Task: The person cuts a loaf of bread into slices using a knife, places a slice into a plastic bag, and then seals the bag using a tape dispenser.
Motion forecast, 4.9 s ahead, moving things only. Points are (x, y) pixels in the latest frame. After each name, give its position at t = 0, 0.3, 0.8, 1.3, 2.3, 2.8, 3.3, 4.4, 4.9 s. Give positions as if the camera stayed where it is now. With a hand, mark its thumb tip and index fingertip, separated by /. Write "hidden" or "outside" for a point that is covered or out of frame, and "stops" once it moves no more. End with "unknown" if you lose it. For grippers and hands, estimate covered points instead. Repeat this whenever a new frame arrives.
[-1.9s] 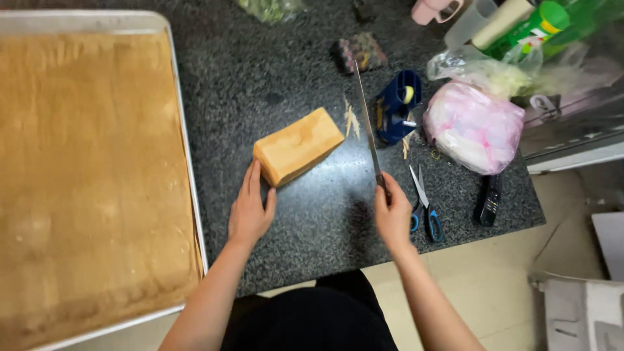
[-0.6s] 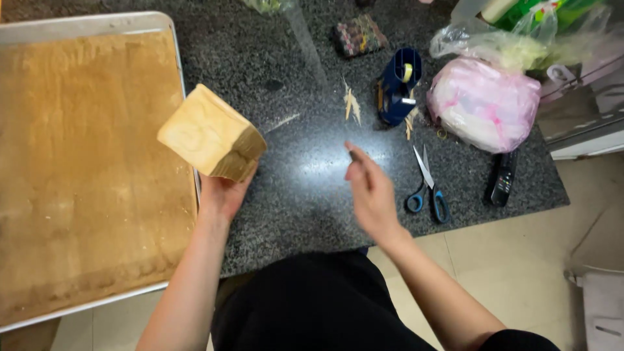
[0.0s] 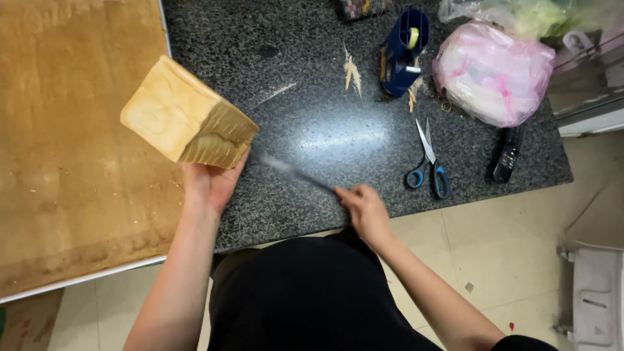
loaf of bread: (188, 115) (197, 114) (182, 117) (203, 115) (255, 99) (257, 92) (270, 87) (306, 110) (304, 130)
long bread knife: (312, 180) (354, 124) (283, 169) (321, 86) (375, 43) (369, 3) (349, 101) (336, 117) (336, 117)
left hand: (189, 134)/(215, 122) (193, 135)/(223, 124) (188, 138)/(211, 125) (202, 133)/(228, 123) (249, 118)/(268, 113) (250, 112)/(267, 107) (263, 110)/(280, 105) (273, 138)/(280, 129) (268, 130)/(287, 132)
right hand: (347, 202)/(338, 191) (380, 159)/(378, 148) (297, 180)/(288, 168) (333, 115)/(335, 124) (372, 94)/(381, 81) (368, 39)/(372, 32) (356, 144)/(361, 134) (342, 80)/(310, 86) (338, 95)/(303, 110)

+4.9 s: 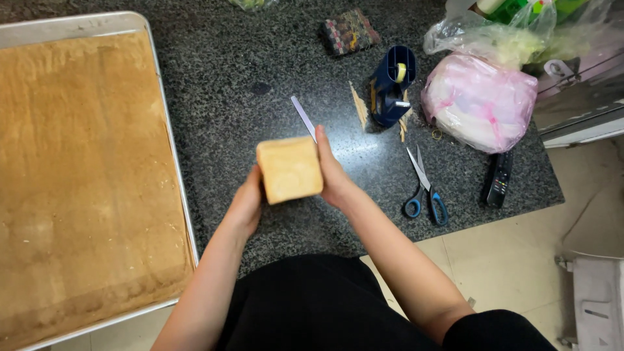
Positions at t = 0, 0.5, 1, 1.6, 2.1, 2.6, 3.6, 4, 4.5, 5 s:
loaf of bread: (290, 170) (286, 164) (276, 177) stops
clear plastic bread bag: hidden hidden hidden hidden hidden (454, 112) (506, 73) (484, 94) (419, 157) (298, 175)
left hand: (256, 166)/(275, 165) (248, 145)/(278, 142) (204, 129)/(225, 132) (399, 135)/(397, 137) (391, 144)/(394, 142) (393, 148)/(397, 145) (391, 142)/(399, 143) (402, 139)/(407, 131) (396, 120)/(390, 72) (264, 104)/(270, 100)
right hand: (322, 130)/(289, 144) (310, 125)/(279, 141) (342, 117)/(321, 135) (417, 100)/(398, 98) (456, 120)/(457, 113) (449, 114)/(458, 103) (534, 38)/(541, 43) unknown

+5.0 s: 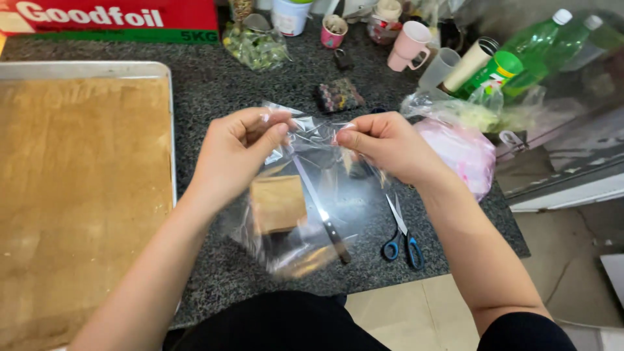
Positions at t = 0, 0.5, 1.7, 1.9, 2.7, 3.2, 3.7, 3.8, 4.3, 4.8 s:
clear plastic bread bag: (304, 190) (287, 223) (301, 219) (313, 107) (264, 156) (270, 170) (269, 176) (268, 180) (266, 168) (252, 154)
left hand: (285, 127)/(289, 126) (259, 128)/(263, 156) (299, 149)/(313, 176) (249, 76)/(253, 89) (233, 185)/(242, 183) (247, 216)/(250, 210) (246, 221)/(249, 211) (248, 224)/(249, 212) (237, 201)/(242, 191) (231, 114)/(242, 114)
right hand: (341, 138)/(338, 146) (327, 148)/(328, 159) (362, 125)/(343, 135) (342, 113)/(331, 108) (318, 184)/(307, 180) (311, 207)/(300, 201) (311, 212)/(298, 201) (313, 212)/(298, 203) (307, 202)/(302, 195) (299, 206)/(295, 201)

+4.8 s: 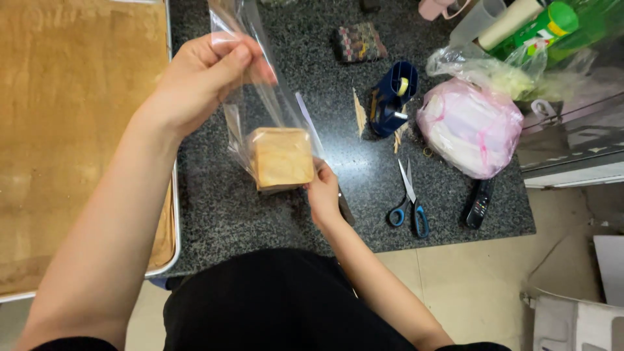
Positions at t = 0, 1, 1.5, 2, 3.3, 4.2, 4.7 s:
clear plastic bread bag: (261, 102) (298, 125) (293, 123) (286, 118) (269, 108) (261, 127) (272, 137)
left hand: (242, 50)/(255, 51) (252, 150)/(262, 150) (244, 146)/(250, 149) (243, 157)/(244, 155) (255, 137)/(263, 145) (245, 145)/(243, 148) (244, 144)/(236, 139)
right hand: (307, 164)/(303, 158) (314, 150)/(306, 141) (313, 150)/(304, 143) (310, 157)/(302, 153) (308, 143)/(300, 137) (293, 155)/(304, 151) (295, 158)/(296, 154)

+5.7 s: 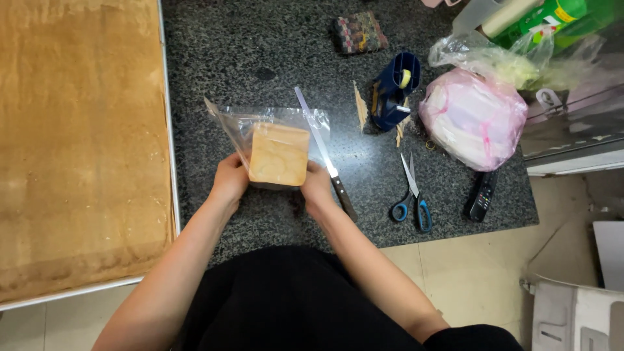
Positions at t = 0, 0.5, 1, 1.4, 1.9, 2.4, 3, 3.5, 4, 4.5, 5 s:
loaf of bread: (279, 155) (279, 155) (279, 155) (279, 155) (279, 155) (279, 155) (292, 152) (285, 142) (276, 134) (269, 118) (267, 180)
clear plastic bread bag: (273, 138) (277, 144) (273, 149) (276, 149) (277, 145) (280, 143) (287, 149) (281, 141) (274, 138) (268, 126) (255, 174)
left hand: (258, 158)/(260, 152) (249, 157)/(250, 155) (249, 151)/(244, 152) (246, 155)/(241, 150) (251, 149)/(250, 129) (254, 146)/(250, 142) (256, 159)/(252, 147) (257, 155)/(260, 139) (278, 187)/(255, 157) (255, 138)/(248, 152) (218, 117)/(207, 146)
right hand: (292, 165)/(291, 160) (308, 158)/(313, 158) (305, 158)/(312, 155) (307, 157)/(312, 150) (313, 172)/(324, 151) (324, 152)/(323, 148) (322, 148)/(318, 143) (312, 153)/(299, 149) (301, 178)/(306, 152) (319, 134)/(323, 140) (336, 127)/(338, 108)

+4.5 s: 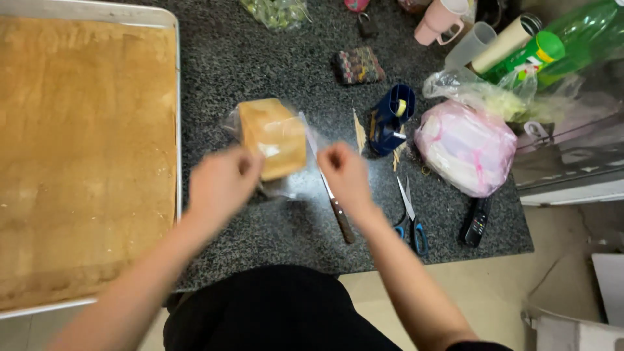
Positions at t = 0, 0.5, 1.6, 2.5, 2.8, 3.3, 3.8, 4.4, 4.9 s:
loaf of bread: (273, 139) (271, 196) (282, 183) (269, 175) (272, 173) (272, 173) (272, 173) (279, 170) (284, 170)
clear plastic bread bag: (273, 146) (260, 191) (276, 175) (267, 157) (272, 153) (272, 153) (274, 152) (276, 152) (279, 146)
left hand: (259, 158)/(252, 171) (228, 137)/(215, 163) (262, 218)/(267, 210) (221, 164)/(225, 165) (255, 212)/(217, 126) (261, 206)/(266, 157) (271, 201)/(242, 167) (271, 176)/(220, 159) (276, 174)/(246, 151)
right hand: (320, 155)/(324, 161) (336, 148)/(339, 131) (280, 129)/(282, 125) (319, 124)/(321, 122) (348, 150)/(357, 115) (320, 199)/(303, 165) (310, 191)/(332, 168) (296, 172)/(321, 146) (299, 166)/(308, 147)

